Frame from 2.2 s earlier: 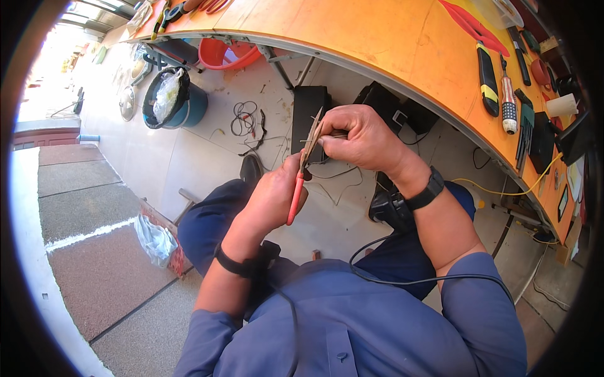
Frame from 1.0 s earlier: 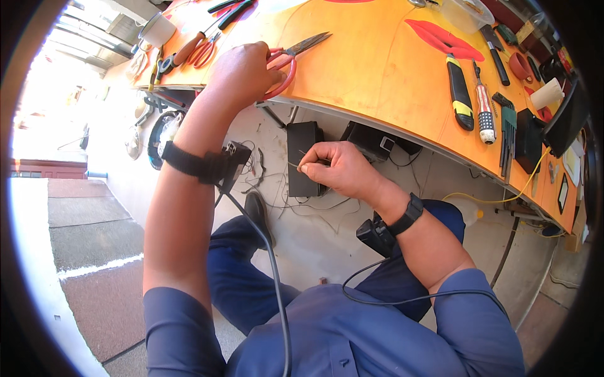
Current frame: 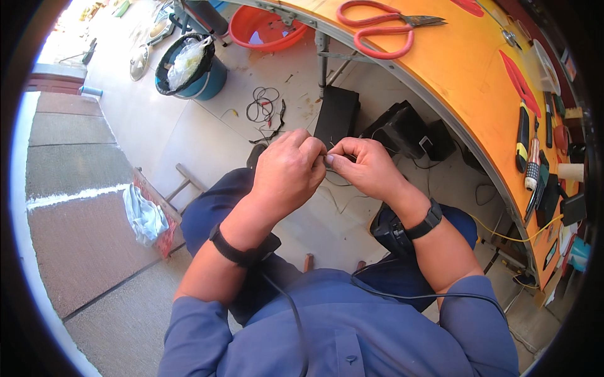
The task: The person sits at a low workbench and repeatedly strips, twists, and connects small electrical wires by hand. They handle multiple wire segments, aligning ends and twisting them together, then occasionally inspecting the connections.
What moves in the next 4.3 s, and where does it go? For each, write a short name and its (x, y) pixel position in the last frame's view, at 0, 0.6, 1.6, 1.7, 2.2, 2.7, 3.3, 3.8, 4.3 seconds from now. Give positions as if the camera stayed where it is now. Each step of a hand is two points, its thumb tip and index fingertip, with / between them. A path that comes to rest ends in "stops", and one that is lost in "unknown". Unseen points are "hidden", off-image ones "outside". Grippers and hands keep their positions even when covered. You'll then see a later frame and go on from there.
bunch of dark wires with stripped ends: (327, 156) (313, 165) (309, 163) (308, 162) (314, 157) (316, 159) (312, 163) (310, 164) (320, 156)
left hand: (317, 156)/(317, 153) (306, 167)/(302, 163) (304, 163)/(295, 159) (303, 163)/(295, 159) (307, 160)/(304, 155) (309, 161)/(307, 158) (303, 163)/(299, 161) (300, 164)/(295, 161) (263, 143)/(262, 141)
right hand: (329, 159)/(331, 161) (320, 168)/(325, 170) (318, 167)/(322, 167) (317, 167)/(321, 167) (326, 161)/(328, 159) (327, 163)/(327, 159) (322, 170)/(326, 170) (321, 172)/(324, 171) (333, 161)/(336, 160)

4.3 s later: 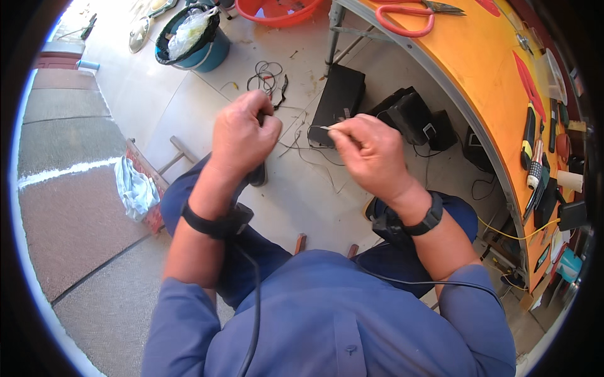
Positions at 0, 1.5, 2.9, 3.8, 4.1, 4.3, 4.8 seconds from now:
bunch of dark wires with stripped ends: (328, 128) (337, 119) (333, 126) (333, 126) (333, 129) (336, 128) (333, 135)
left hand: (268, 112)/(266, 110) (324, 125)/(322, 119) (326, 126)/(324, 125) (324, 127)/(324, 124) (326, 131)/(323, 125) (321, 129)/(325, 117) (328, 138)/(326, 141)
right hand: (342, 134)/(345, 134) (348, 124)/(342, 100) (340, 126)/(336, 127) (339, 127)/(336, 131) (337, 132)/(334, 137) (340, 132)/(337, 138) (340, 138)/(342, 134)

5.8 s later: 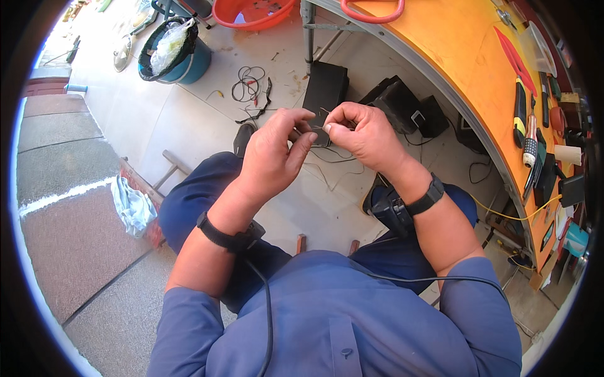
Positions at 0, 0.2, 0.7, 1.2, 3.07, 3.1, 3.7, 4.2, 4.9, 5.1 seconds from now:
left hand: (313, 135)/(309, 120) (316, 137)/(314, 126) (311, 137)/(312, 125) (312, 137)/(315, 136) (317, 137)/(315, 139) (317, 138)/(316, 144) (314, 136)/(310, 127) (312, 133)/(312, 126) (317, 139)/(318, 135) (315, 136)/(315, 138)

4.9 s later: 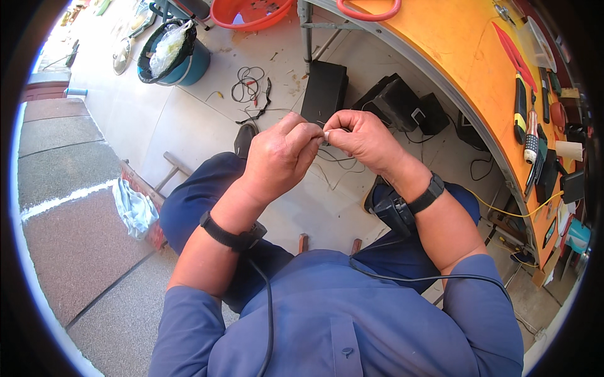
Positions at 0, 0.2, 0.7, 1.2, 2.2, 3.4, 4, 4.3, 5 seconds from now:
bunch of dark wires with stripped ends: (324, 135) (320, 134) (325, 133) (324, 125) (315, 125) (307, 202) (183, 206) (148, 195) (154, 170)
left hand: (316, 139)/(317, 134) (314, 136)/(315, 138) (315, 138)/(317, 132) (310, 128)/(306, 119) (302, 117)/(310, 131) (318, 214)/(323, 217) (183, 210)/(203, 197) (142, 200)/(163, 179) (163, 178)/(185, 159)
right hand: (327, 135)/(326, 140) (327, 134)/(327, 131) (326, 133)/(326, 138) (329, 126)/(329, 128) (326, 127)/(324, 126) (384, 191)/(396, 157) (417, 175)/(422, 155) (415, 173)/(421, 154) (403, 176)/(404, 159)

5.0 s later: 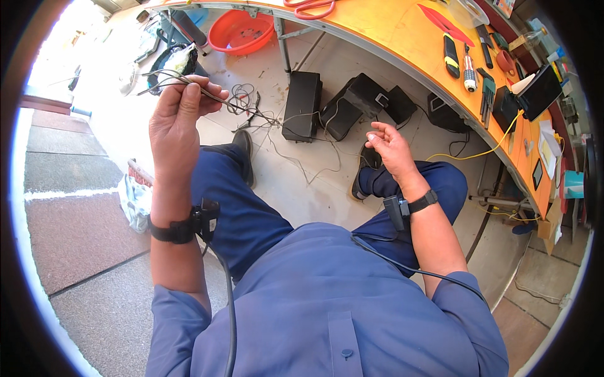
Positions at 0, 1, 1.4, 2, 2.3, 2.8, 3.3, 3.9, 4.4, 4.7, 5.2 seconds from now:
bunch of dark wires with stripped ends: (189, 83) (195, 101) (197, 99) (179, 79) (169, 89) (167, 106) (184, 106) (205, 109) (219, 113) (230, 111) (280, 122)
light grey wire: (310, 182) (310, 182) (310, 182) (310, 182) (310, 182) (323, 192) (309, 184) (350, 180) (387, 162) (393, 136) (352, 94)
left hand: (194, 86)/(208, 82) (198, 106)/(210, 102) (198, 103)/(210, 97) (174, 82)/(190, 74) (160, 91)/(175, 81) (156, 107)/(168, 99) (180, 103)/(186, 99) (204, 104)/(209, 106) (221, 108)/(225, 110) (231, 108)/(235, 111) (283, 120)/(286, 129)
right hand: (369, 136)/(370, 126) (367, 138)/(368, 128) (366, 138)/(366, 127) (336, 169)/(335, 159) (324, 187)/(321, 168) (325, 195)/(327, 191) (313, 182)/(312, 183) (354, 185)/(351, 177) (402, 152)/(406, 152) (416, 121)/(416, 130) (377, 82)/(371, 85)

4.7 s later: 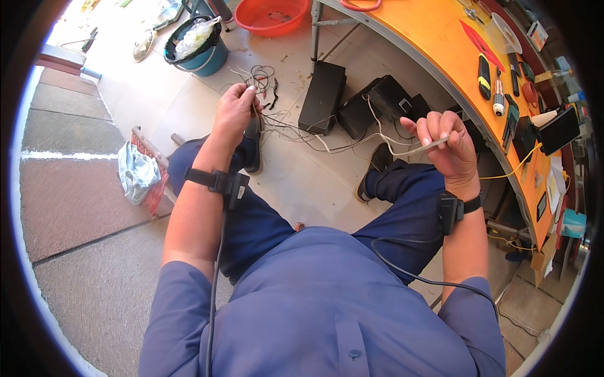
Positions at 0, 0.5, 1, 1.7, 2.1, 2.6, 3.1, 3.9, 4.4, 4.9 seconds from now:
bunch of dark wires with stripped ends: (252, 90) (305, 109) (336, 144) (289, 97) (302, 105) (337, 122) (267, 87) (249, 97) (303, 108) (316, 118)
light grey wire: (429, 146) (399, 94) (395, 52) (399, 134) (328, 149) (336, 164) (348, 115) (408, 72) (380, 71) (383, 79)
left hand: (254, 86)/(257, 90) (309, 108)/(310, 118) (338, 144)/(336, 157) (296, 96)/(297, 106) (308, 103)/(310, 113) (337, 126)/(340, 131) (266, 81)/(275, 85) (250, 90)/(256, 94) (307, 103)/(313, 110) (320, 115)/(324, 123)
right hand: (453, 135)/(449, 144) (423, 88)/(417, 90) (426, 52)/(418, 54) (438, 134)/(430, 139) (378, 127)/(375, 127) (315, 118)/(310, 132) (357, 115)/(345, 116) (445, 80)/(441, 74) (408, 79)/(402, 73) (409, 74)/(400, 68)

